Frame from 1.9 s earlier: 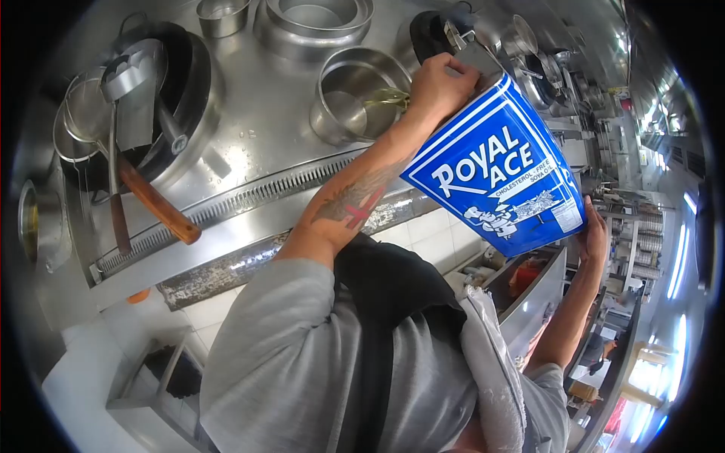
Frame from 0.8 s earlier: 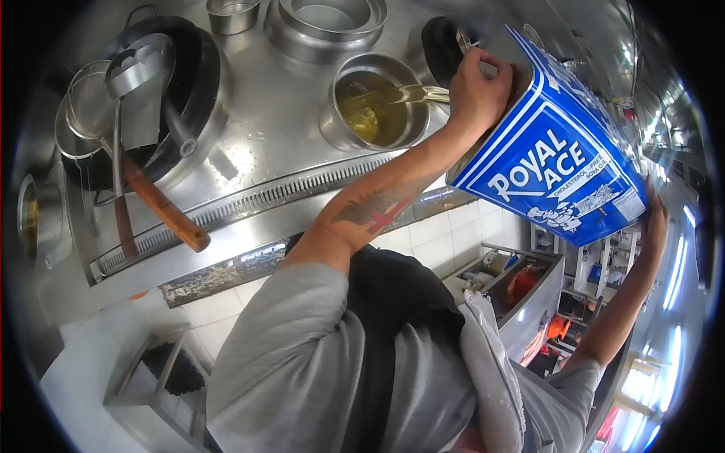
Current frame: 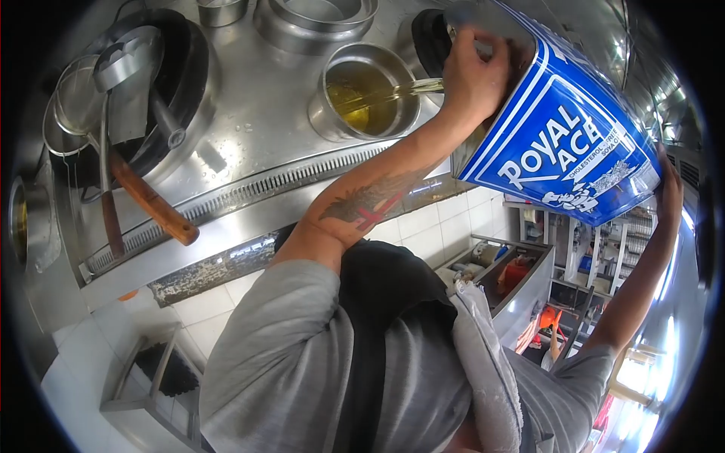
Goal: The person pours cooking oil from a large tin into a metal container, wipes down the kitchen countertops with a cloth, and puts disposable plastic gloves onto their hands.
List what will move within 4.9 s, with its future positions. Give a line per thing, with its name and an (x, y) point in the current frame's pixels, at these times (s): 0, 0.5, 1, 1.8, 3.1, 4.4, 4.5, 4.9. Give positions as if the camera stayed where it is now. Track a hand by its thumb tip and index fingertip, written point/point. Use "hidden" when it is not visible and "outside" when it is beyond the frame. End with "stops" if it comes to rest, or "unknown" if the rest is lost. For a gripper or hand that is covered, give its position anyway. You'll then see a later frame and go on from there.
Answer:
blue Royal Ace oil tin: (557, 122) (561, 118) (565, 117) (564, 110) (536, 223) (560, 180) (562, 179) (570, 169)
left hand: (502, 42)/(490, 44) (487, 36)/(474, 39) (472, 33)/(461, 36) (441, 68)/(440, 62) (574, 224)/(571, 218) (561, 181)/(563, 177) (562, 180)/(564, 177) (569, 169)/(571, 169)
right hand: (664, 149)/(655, 145) (674, 143)/(669, 136) unknown

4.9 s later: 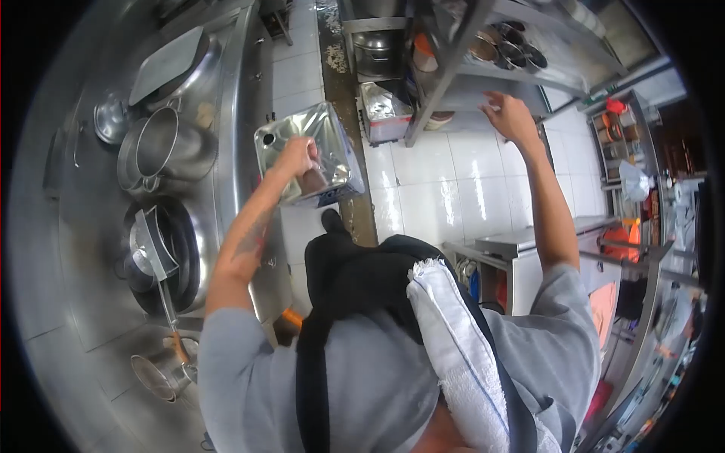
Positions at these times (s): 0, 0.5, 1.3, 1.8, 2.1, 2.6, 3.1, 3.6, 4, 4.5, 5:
blue Royal Ace oil tin: (310, 156) (279, 80) (308, 11) (324, 0) (329, 1) outside hidden hidden hidden hidden hidden
left hand: (313, 164)/(313, 153) (291, 72)/(286, 64) (313, 8)/(314, 9) (334, 2)/(335, 2) (346, 2)/(348, 3) outside (336, 4)/(339, 2) (325, 18)/(329, 22) (352, 44)/(354, 45) (363, 87)/(365, 85) (512, 327)/(513, 331)
right hand: (483, 106)/(489, 97) (452, 242)/(456, 241) (407, 79)/(409, 86) (350, 38)/(349, 46) (328, 37)/(326, 45) (327, 42)/(329, 49) (335, 38)/(337, 45) (308, 78)/(313, 82) (294, 163)/(296, 178) (280, 241)/(278, 251) (280, 244)/(279, 244)

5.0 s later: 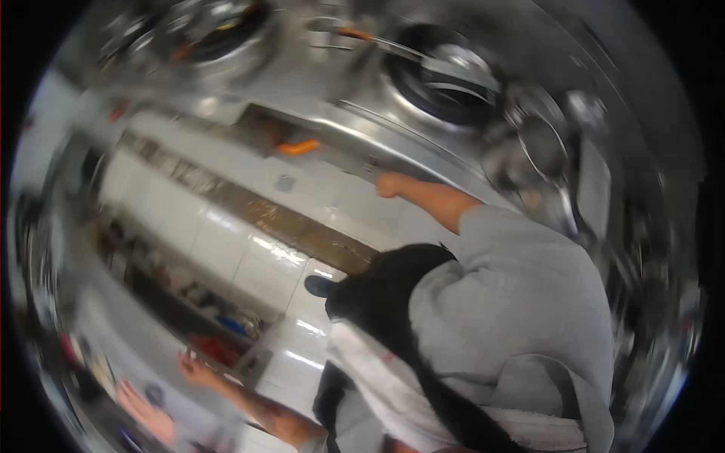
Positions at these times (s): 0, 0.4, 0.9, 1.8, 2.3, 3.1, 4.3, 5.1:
beige wiping cloth: hidden (534, 198) (534, 198) (538, 210) (275, 119) (301, 72) (136, 127) (143, 76)
left hand: (184, 353)/(179, 350) (84, 213)/(87, 210) (279, 270)/(273, 264) (455, 210)/(457, 193) (254, 151)/(243, 133) (255, 113)/(252, 106) (108, 141)/(109, 142) (126, 108)/(127, 110)
right hand: (381, 193)/(382, 191) (408, 235)/(413, 226) (528, 207)/(534, 210) (557, 202)/(550, 195) (289, 104)/(305, 97) (295, 77)/(315, 62) (162, 111)/(162, 106) (145, 72)/(148, 73)

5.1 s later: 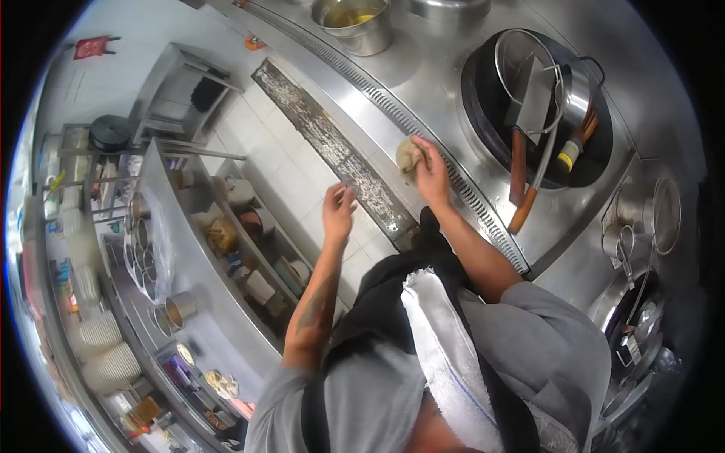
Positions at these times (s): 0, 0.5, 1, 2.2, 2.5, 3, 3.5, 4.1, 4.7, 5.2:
round steel oil pot: (355, 23) (355, 23) (355, 9) outside outside stops
beige wiping cloth: (408, 157) (315, 64) (294, 73) hidden hidden outside outside outside (368, 71) (349, 77)
left hand: (350, 191)/(345, 186) (258, 137)/(258, 133) (304, 21)/(304, 27) outside outside (287, 30)/(290, 32) (304, 19)/(306, 24) (299, 77)/(297, 85) (340, 89)/(344, 93) (346, 103)/(350, 107)
right hand: (416, 153)/(411, 141) (309, 77)/(303, 63) (299, 68)/(300, 62) outside outside outside outside outside (374, 52)/(384, 56) (359, 60)/(367, 63)

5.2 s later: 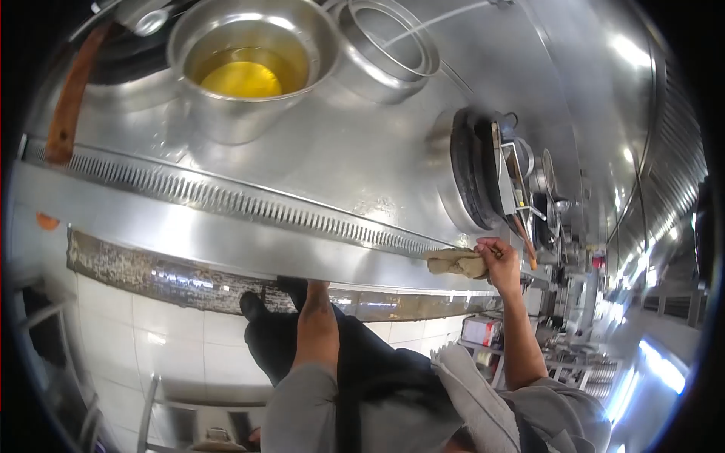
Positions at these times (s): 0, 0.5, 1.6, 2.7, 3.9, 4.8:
beige wiping cloth: (455, 263) (468, 255) (491, 53) (385, 54) (409, 170) (409, 167)
left hand: (312, 260)/(315, 259) (306, 269)/(308, 269) (279, 298)/(280, 298) (457, 163)/(453, 156) (396, 147)/(389, 145) (412, 153)/(407, 150)
right hand: (482, 245)/(481, 242) (489, 241)/(488, 239) (512, 49)/(507, 45) (392, 47)/(389, 44) (425, 174)/(413, 162) (403, 171)/(399, 166)

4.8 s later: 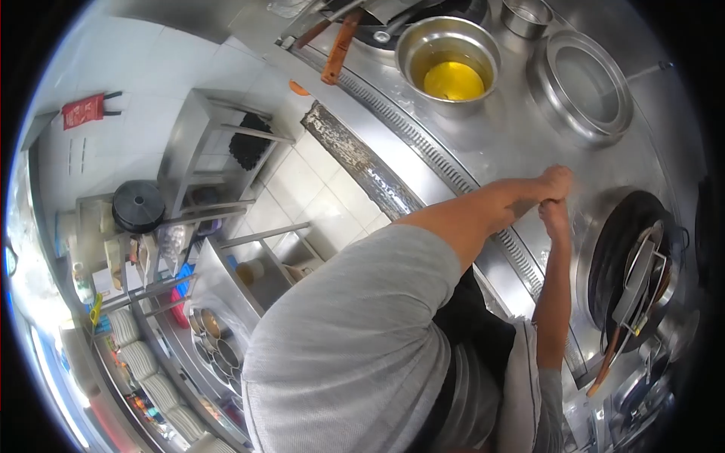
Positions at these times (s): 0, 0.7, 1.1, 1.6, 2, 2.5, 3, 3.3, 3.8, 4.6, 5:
beige wiping cloth: (552, 198) (562, 182) (645, 258) (520, 214) (494, 201) (273, 217) (216, 183) (198, 181) (146, 175) (173, 180) (181, 128)
left hand: (562, 190)/(562, 186) (583, 181)/(581, 177) (675, 248)/(677, 263) (541, 205)/(541, 205) (490, 203)/(497, 183) (249, 221)/(248, 217) (211, 195)/(209, 188) (193, 192)/(193, 194) (139, 202)/(140, 199) (172, 178)/(164, 181) (180, 123)/(174, 124)
right hand: (541, 195)/(541, 191) (573, 213)/(557, 203) (652, 281)/(646, 245) (516, 214)/(515, 209) (497, 208)/(498, 196) (304, 194)/(303, 189) (216, 170)/(213, 168) (197, 162)/(198, 155) (142, 146)/(141, 145) (172, 191)/(173, 185) (180, 148)/(183, 136)

